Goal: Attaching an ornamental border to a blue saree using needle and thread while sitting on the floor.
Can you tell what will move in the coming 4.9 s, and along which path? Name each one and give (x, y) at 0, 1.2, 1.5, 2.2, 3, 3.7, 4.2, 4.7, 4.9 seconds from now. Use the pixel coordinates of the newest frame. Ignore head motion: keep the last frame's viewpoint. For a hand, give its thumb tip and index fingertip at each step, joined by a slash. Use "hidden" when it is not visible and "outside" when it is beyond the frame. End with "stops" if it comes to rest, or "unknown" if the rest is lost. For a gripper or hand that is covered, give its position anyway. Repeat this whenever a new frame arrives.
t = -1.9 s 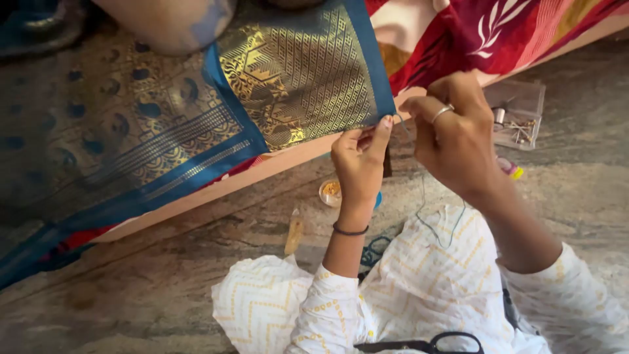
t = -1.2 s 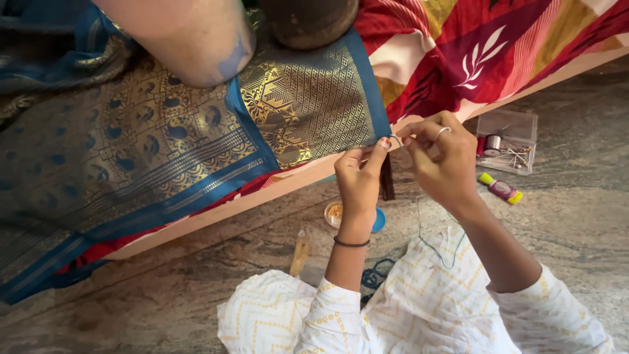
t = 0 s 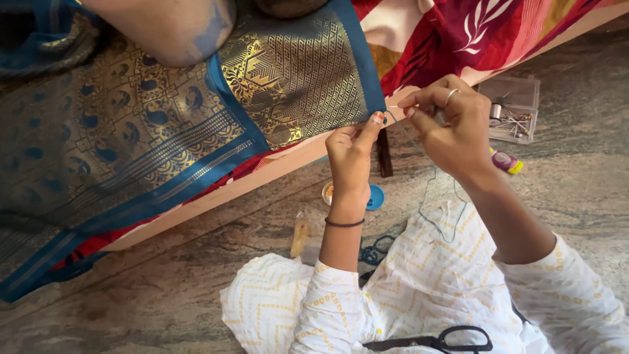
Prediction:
right hand: (409, 109)/(405, 100) (403, 113)/(399, 105) stops

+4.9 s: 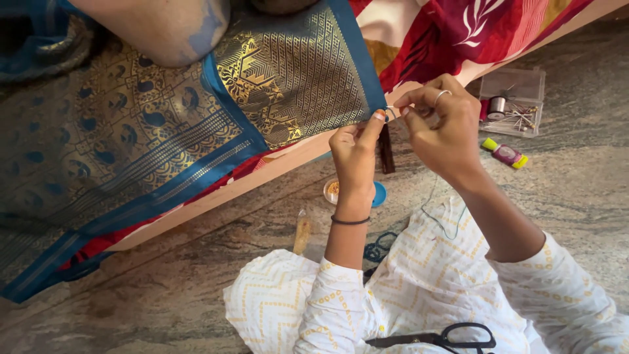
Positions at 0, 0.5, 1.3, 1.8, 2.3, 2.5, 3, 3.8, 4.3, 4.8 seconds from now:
right hand: (408, 111)/(402, 102) (409, 112)/(400, 103) (403, 113)/(399, 104) (412, 109)/(402, 103) (413, 110)/(406, 103) (414, 110)/(408, 104) (408, 114)/(397, 106) (409, 112)/(401, 106) (405, 113)/(397, 105) (402, 119)/(389, 103)

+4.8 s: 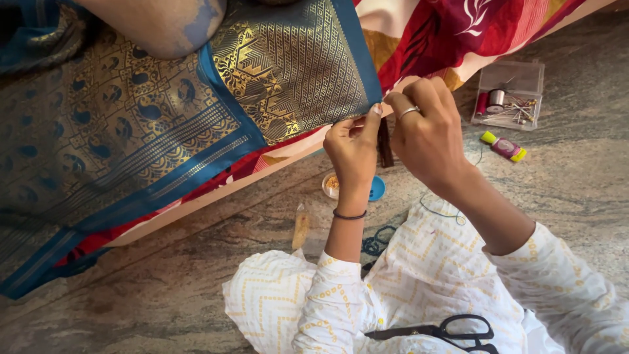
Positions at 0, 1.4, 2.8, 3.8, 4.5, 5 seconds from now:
needle with teal thread: (385, 99) (387, 103) (387, 104) (396, 117) (387, 111) (385, 109)
right hand: (402, 113)/(389, 96) (394, 101)/(393, 97) (396, 110)/(392, 95) (394, 152)/(393, 135) (389, 124)/(406, 111) (393, 114)/(412, 105)

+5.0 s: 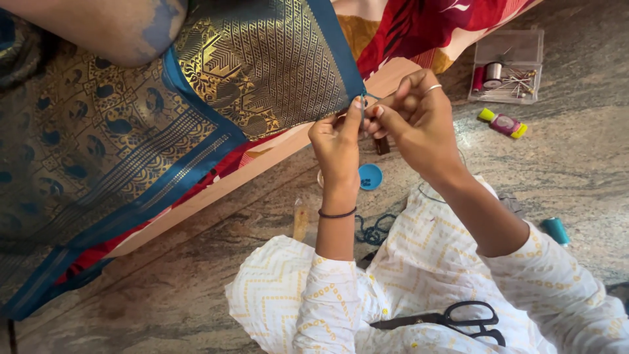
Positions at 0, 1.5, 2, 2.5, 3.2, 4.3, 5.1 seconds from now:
blue and gold saree: (159, 121) (195, 139) (193, 145) (182, 137) (185, 144) (175, 155) (175, 155)
needle with teal thread: (371, 101) (463, 190) (447, 177) (393, 129) (470, 145) (396, 142) (407, 169)
left hand: (357, 102)/(365, 105) (367, 105)/(369, 110) (367, 107)/(370, 109) (370, 102)/(369, 106) (374, 104)/(376, 105) (411, 195)/(406, 188) (424, 252)/(429, 252)
right hand: (380, 106)/(399, 95) (577, 302)/(580, 305) (549, 277)/(555, 277) (415, 158)/(394, 140) (565, 202)/(553, 206) (403, 101)/(400, 89) (424, 135)/(414, 129)

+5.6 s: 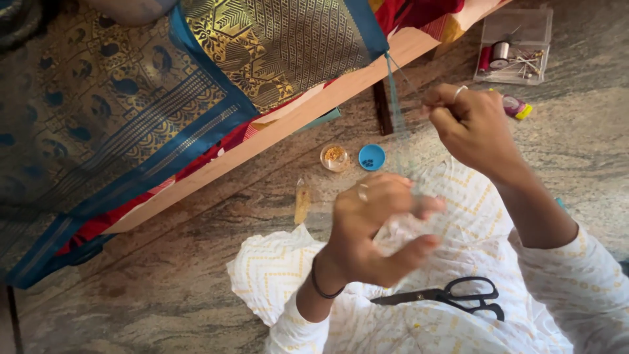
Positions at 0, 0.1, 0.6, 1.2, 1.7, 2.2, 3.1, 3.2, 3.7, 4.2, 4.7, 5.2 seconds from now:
needle with teal thread: (400, 108) (398, 93) (402, 84) (400, 102) (357, 107) (382, 128) (354, 109) (352, 109) (358, 123) (373, 134) (375, 135) (387, 138)
left hand: (431, 235)/(421, 208) (350, 222)/(340, 162) (385, 179)/(336, 149) (404, 247)/(424, 221) (271, 238)/(300, 185) (366, 230)/(408, 227) (295, 232)/(346, 210) (289, 234)/(347, 210) (319, 243)/(370, 212) (346, 260)/(387, 224) (336, 254)/(380, 232) (364, 299)/(382, 265)
right hand: (438, 107)/(425, 107) (442, 107)/(427, 108) (442, 110)/(429, 111) (437, 113)/(424, 114) (431, 118)/(421, 127) (416, 117)/(407, 117) (449, 93)/(444, 91) (451, 94)/(445, 91) (449, 118)/(440, 109) (414, 155)/(401, 148) (416, 159)/(399, 148) (447, 149)/(439, 146)

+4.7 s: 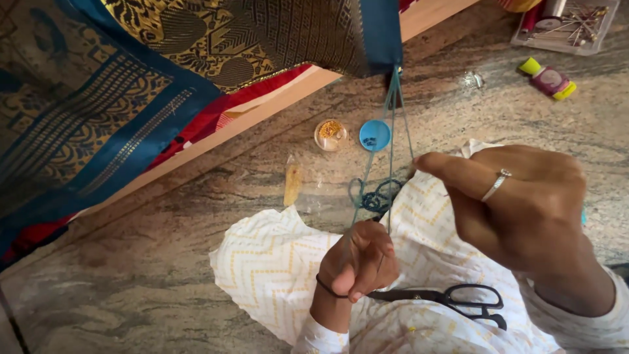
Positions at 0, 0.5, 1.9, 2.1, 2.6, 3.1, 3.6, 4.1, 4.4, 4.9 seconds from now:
needle with teal thread: (394, 133) (410, 136) (398, 151) (400, 152) (405, 139) (417, 169) (387, 43) (435, 84) (448, 99) (437, 110)
left hand: (334, 275)/(389, 250) (366, 352)/(390, 303) (415, 340)/(421, 278) (405, 334)/(414, 284) (340, 280)/(360, 214) (320, 75)/(364, 79) (324, 56)/(374, 69) (379, 43)/(404, 52) (381, 91)/(381, 81) (400, 77)/(409, 87)
right hand: (447, 173)/(428, 160) (486, 151)/(475, 148) (487, 184)/(467, 176) (492, 206)/(476, 207) (482, 285)/(458, 282) (458, 299)/(455, 293) (416, 85)/(396, 54) (462, 121)/(445, 118) (472, 146)/(458, 148) (457, 170)/(443, 175)

